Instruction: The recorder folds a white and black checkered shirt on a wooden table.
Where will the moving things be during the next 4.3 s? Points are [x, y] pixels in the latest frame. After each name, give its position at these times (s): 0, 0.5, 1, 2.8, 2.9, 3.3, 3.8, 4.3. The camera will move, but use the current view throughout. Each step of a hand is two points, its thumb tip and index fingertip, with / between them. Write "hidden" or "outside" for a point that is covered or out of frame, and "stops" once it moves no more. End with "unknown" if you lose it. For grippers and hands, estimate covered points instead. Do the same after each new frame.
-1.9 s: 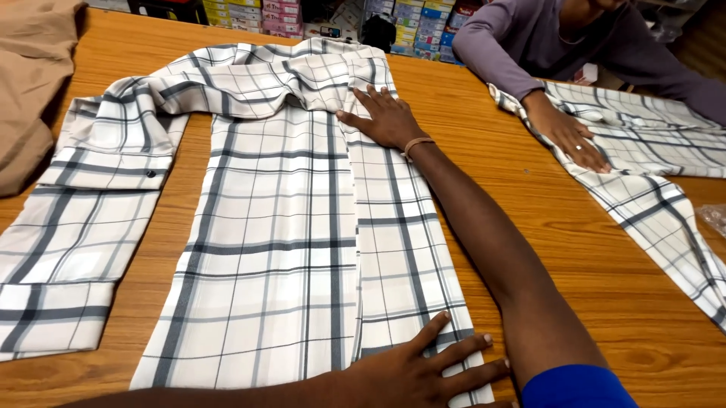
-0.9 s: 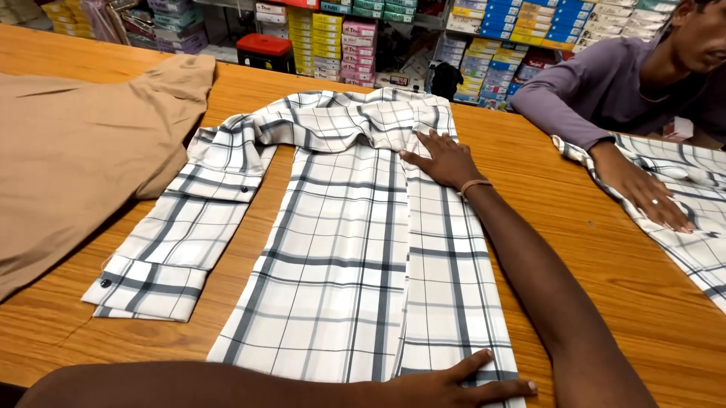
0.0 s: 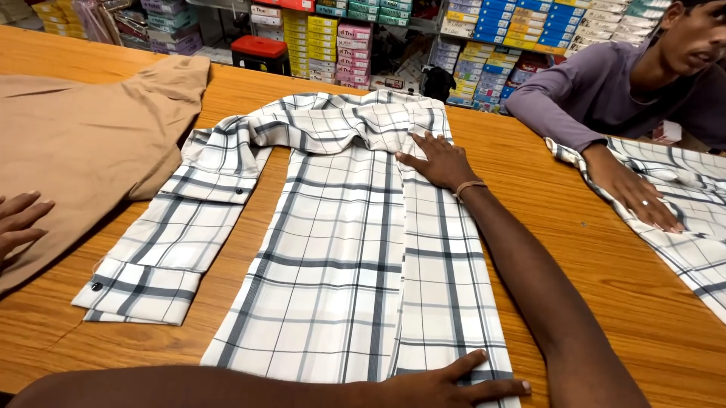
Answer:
left hand: outside outside [492, 382]/[497, 345] unknown

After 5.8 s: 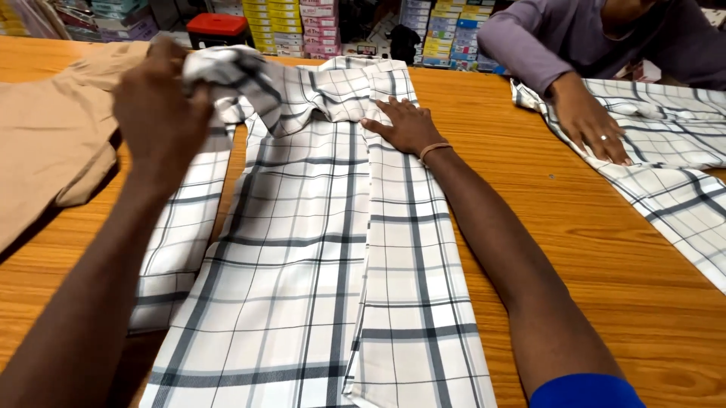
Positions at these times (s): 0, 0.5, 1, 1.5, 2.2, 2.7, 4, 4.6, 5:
left hand: [206, 93]/[186, 76] [413, 309]/[430, 270] [421, 298]/[408, 258] [439, 349]/[446, 278] [421, 362]/[450, 285] [431, 337]/[452, 269] [436, 404]/[485, 357] outside outside/[490, 378]
right hand: [364, 125]/[377, 103] [398, 118]/[398, 97] [391, 124]/[392, 107] [400, 124]/[401, 115] [394, 112]/[393, 112] [415, 109]/[416, 110] [394, 127]/[402, 114] stops

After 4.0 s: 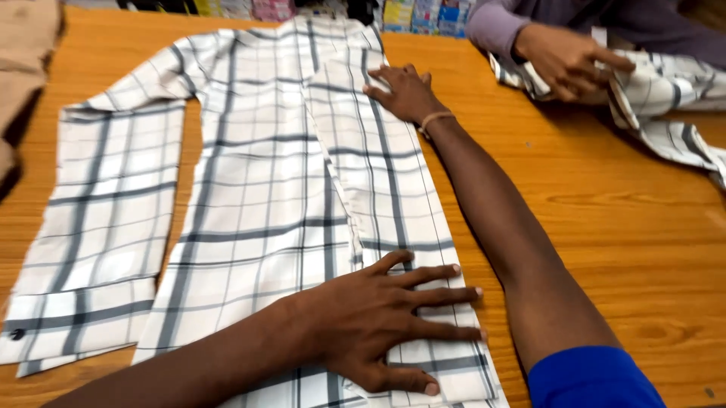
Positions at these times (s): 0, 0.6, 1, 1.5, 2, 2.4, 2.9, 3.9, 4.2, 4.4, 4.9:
left hand: [435, 396]/[479, 338] outside/[501, 395] outside/[495, 368] [437, 385]/[474, 324] outside/[496, 373] outside/[495, 372] outside/[492, 370] outside/[490, 369] [441, 394]/[474, 369] [452, 368]/[466, 321] [436, 362]/[455, 291]

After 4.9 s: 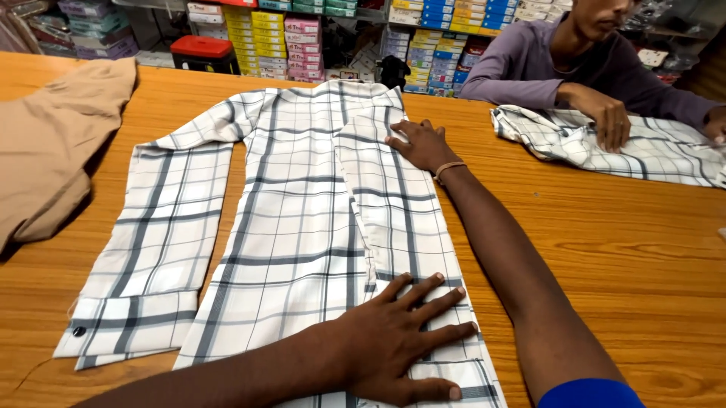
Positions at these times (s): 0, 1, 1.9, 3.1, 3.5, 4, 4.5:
left hand: [453, 392]/[472, 328] outside outside outside [468, 380]/[476, 320] [464, 382]/[477, 322] [469, 385]/[483, 324]
right hand: [385, 141]/[391, 131] [388, 139]/[393, 129] [386, 142]/[393, 131] [387, 143]/[393, 132] [387, 143]/[393, 131] [380, 151]/[383, 141] [355, 152]/[363, 130]

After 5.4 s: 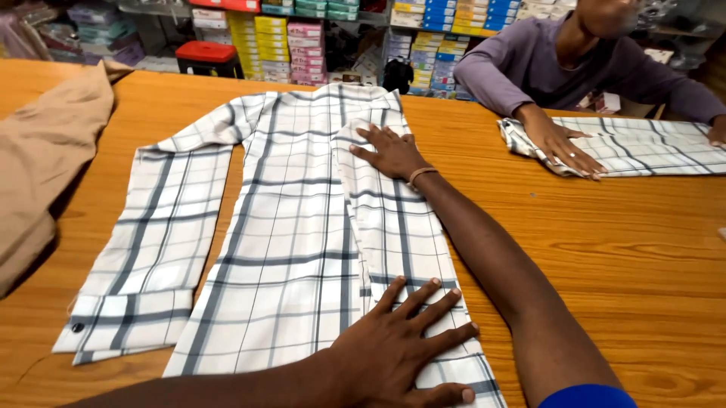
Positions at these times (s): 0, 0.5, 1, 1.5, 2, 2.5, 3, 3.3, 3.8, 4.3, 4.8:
left hand: [463, 395]/[472, 329] [443, 391]/[468, 343] [446, 393]/[473, 347] [448, 401]/[481, 359] [449, 380]/[456, 310] [427, 367]/[440, 303] [429, 365]/[440, 302] [428, 370]/[438, 308] [435, 378]/[442, 310] [422, 342]/[431, 281] outside/[474, 361]
right hand: [351, 152]/[357, 131] [349, 152]/[356, 129] [350, 154]/[356, 130] [350, 155]/[358, 131] [349, 155]/[356, 131] [348, 150]/[358, 123] [357, 153]/[364, 144] [350, 164]/[352, 143] stops

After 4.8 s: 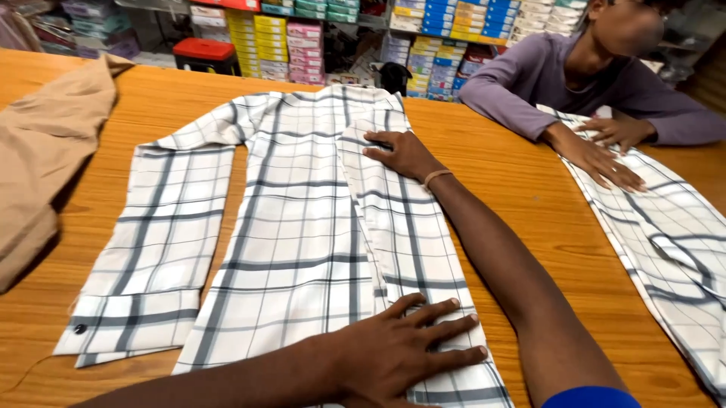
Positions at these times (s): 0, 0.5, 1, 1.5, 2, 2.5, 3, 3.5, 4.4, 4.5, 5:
left hand: outside/[485, 354] [455, 397]/[466, 322] [456, 390]/[472, 323] outside/[499, 388] [447, 377]/[462, 312] outside/[504, 385] [456, 403]/[475, 331] outside/[502, 389] outside/[497, 397] outside [485, 403]/[510, 345]

